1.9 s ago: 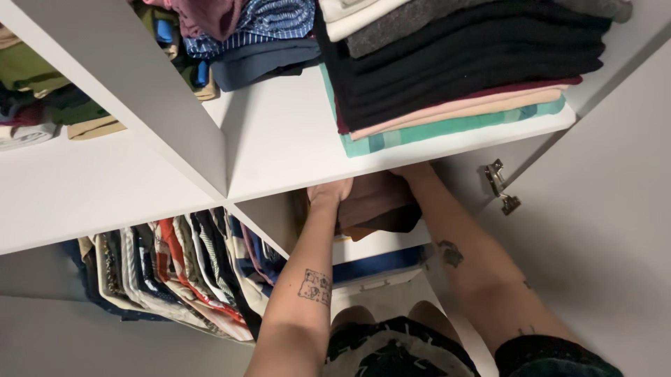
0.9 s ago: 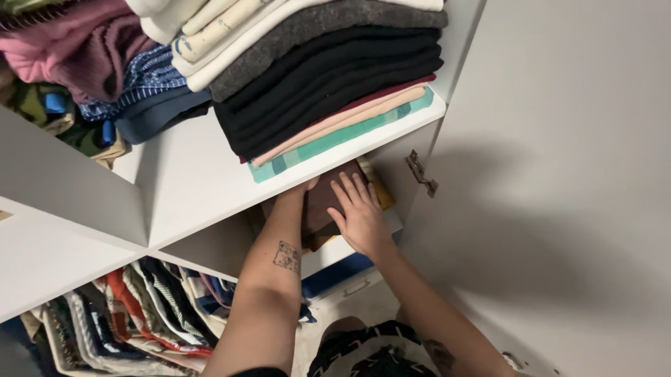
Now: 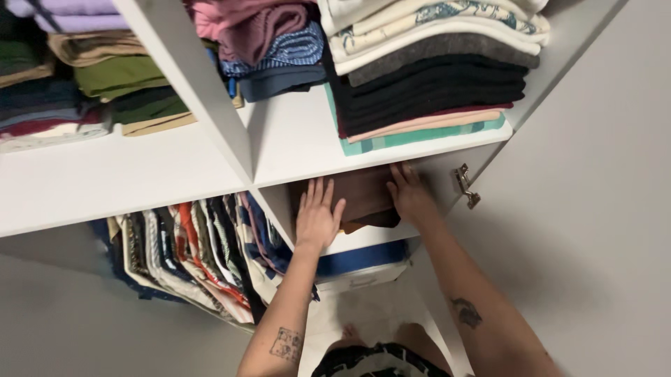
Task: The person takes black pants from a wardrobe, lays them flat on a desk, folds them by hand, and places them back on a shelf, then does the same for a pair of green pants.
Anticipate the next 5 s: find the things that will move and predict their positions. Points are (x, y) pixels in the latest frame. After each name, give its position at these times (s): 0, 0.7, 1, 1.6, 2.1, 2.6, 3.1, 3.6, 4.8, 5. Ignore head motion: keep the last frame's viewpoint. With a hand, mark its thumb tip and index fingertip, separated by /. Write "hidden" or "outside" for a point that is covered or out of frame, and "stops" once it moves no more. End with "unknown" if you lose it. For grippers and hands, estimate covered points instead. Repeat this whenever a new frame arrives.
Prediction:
left hand: (338, 196)/(326, 177) (330, 244)/(323, 230) (339, 363)/(341, 356) outside outside outside outside outside outside outside
right hand: (391, 184)/(395, 163) (425, 294)/(429, 267) (411, 367)/(408, 335) outside outside outside outside outside outside outside

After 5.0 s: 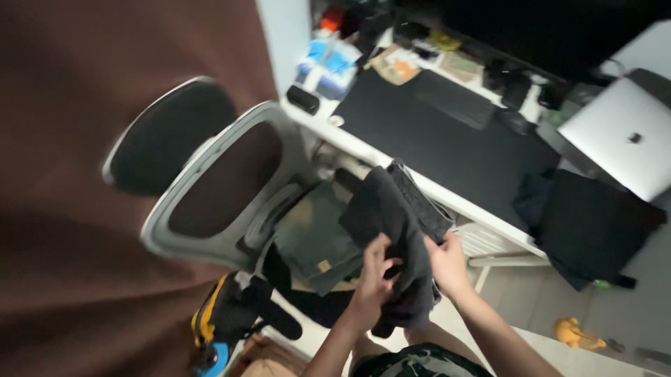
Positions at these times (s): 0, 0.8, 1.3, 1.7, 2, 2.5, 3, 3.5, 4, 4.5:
black denim pants: (398, 236) (478, 162) (480, 143) (461, 147) (450, 153) (445, 161) (450, 153) (468, 137) (466, 173) (462, 175)
left hand: (407, 288)/(393, 252) (515, 143)/(509, 145) (469, 93)/(449, 105) (434, 76)/(428, 84) (412, 81)/(402, 76) (426, 101)/(416, 92) (443, 78)/(430, 74) (411, 4)/(403, 6) (376, 68)/(367, 70) (380, 74)/(378, 69)
right hand: (419, 235)/(415, 230) (570, 131)/(557, 131) (608, 119)/(593, 118) (562, 161)/(554, 163) (533, 171)/(531, 175) (527, 162)/(539, 176) (537, 149)/(545, 156) (655, 184)/(656, 188) (639, 220)/(657, 230) (623, 198)/(628, 187)

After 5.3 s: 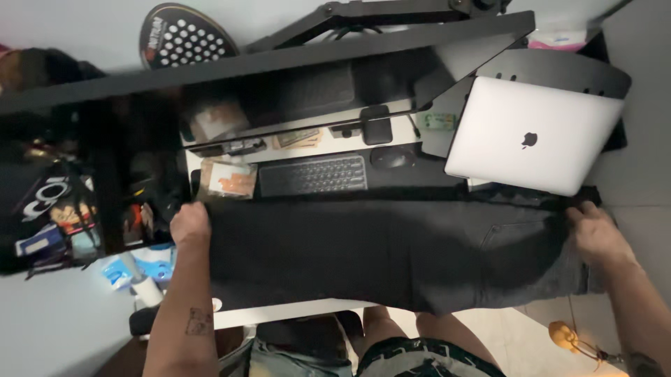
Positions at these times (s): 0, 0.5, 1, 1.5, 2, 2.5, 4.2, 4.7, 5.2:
black denim pants: (393, 253) (396, 247) (396, 250) (395, 246) (392, 252) (377, 264) (311, 268) (302, 269) (294, 271)
black garment with strap: (545, 199) (545, 199) (545, 199) (545, 199) (545, 199) (545, 199) (545, 199) (545, 232) (575, 235)
left hand: (196, 210)/(199, 214) (226, 209)/(226, 192) (228, 216)/(225, 207) (233, 208)/(216, 222) (208, 274)/(192, 260) (177, 263)/(172, 247) unknown
right hand: (574, 222)/(571, 207) (488, 230)/(487, 208) (436, 204)/(440, 199) (438, 194)/(440, 188) (423, 207)/(424, 189) (372, 212)/(378, 205) (520, 224)/(536, 218) (530, 242)/(552, 244) (568, 225)/(607, 217)

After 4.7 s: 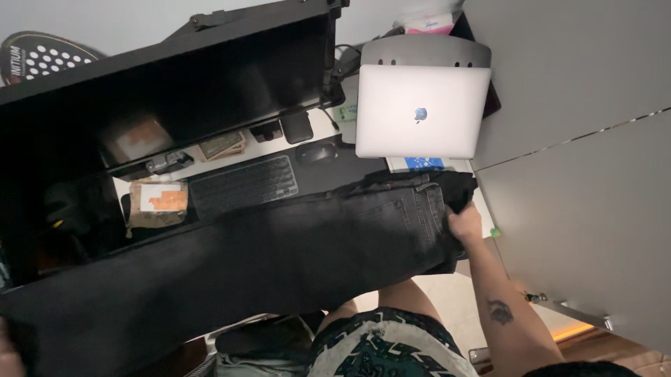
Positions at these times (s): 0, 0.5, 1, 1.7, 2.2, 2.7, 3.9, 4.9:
black denim pants: (238, 272) (236, 276) (237, 269) (229, 278) (245, 311) (238, 275) (355, 225) (351, 235)
right hand: (445, 208)/(466, 206) (464, 185)/(492, 171) (410, 207)/(420, 194) (416, 188)/(428, 192) (442, 172)/(452, 173) (423, 168)/(443, 173) (438, 188)/(445, 190) (419, 207)/(424, 203)

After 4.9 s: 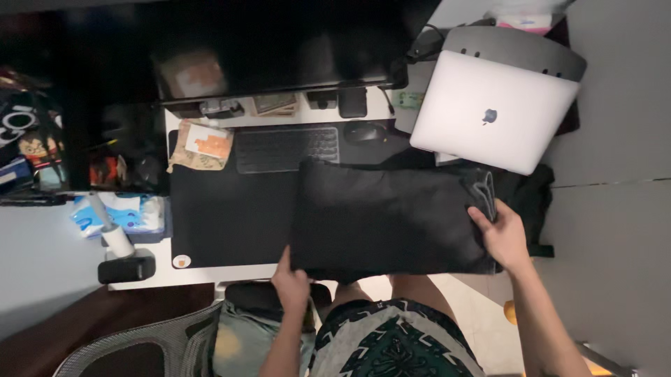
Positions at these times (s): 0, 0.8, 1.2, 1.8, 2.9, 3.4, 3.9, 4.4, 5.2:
black denim pants: (390, 222) (325, 228) (323, 225) (311, 219) (314, 217) (312, 221) (317, 218) stops
left hand: (294, 274)/(287, 247) (240, 291)/(231, 273) (239, 228)/(234, 211) (248, 186)/(240, 178) (239, 179)/(233, 183) (238, 181)/(232, 177) (257, 195)/(248, 184) (281, 230)/(258, 210) (258, 216)/(245, 200)
right hand: (471, 211)/(475, 208) (400, 200)/(409, 202) (393, 184)/(401, 173) (398, 171)/(402, 169) (396, 173)/(403, 179) (398, 191)/(403, 198) (399, 207)/(408, 209) (406, 215)/(413, 208) (365, 194)/(380, 163)

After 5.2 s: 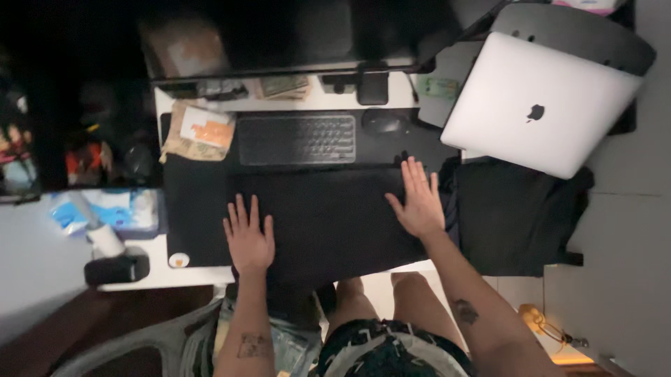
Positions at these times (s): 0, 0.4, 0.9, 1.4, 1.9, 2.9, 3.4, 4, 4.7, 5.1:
black denim pants: (335, 223) (321, 235) (325, 234) (318, 236) (325, 232) (325, 233) (348, 238) (394, 220) stops
left hand: (267, 221)/(251, 202) (243, 298)/(214, 287) (243, 298)/(238, 288) (223, 278)/(207, 278) (242, 257)/(217, 245) (233, 298)/(240, 286) (305, 311)/(294, 303) (404, 264)/(395, 245) (375, 221)/(340, 213) (387, 221)/(363, 182)
right hand: (388, 199)/(407, 164) (342, 242)/(343, 207) (274, 302)/(253, 276) (304, 302)/(283, 285) (356, 232)/(368, 192) (311, 272)/(311, 231) (322, 236)/(319, 221) (426, 217)/(426, 206) (440, 210)/(434, 207) (431, 179)/(437, 188)

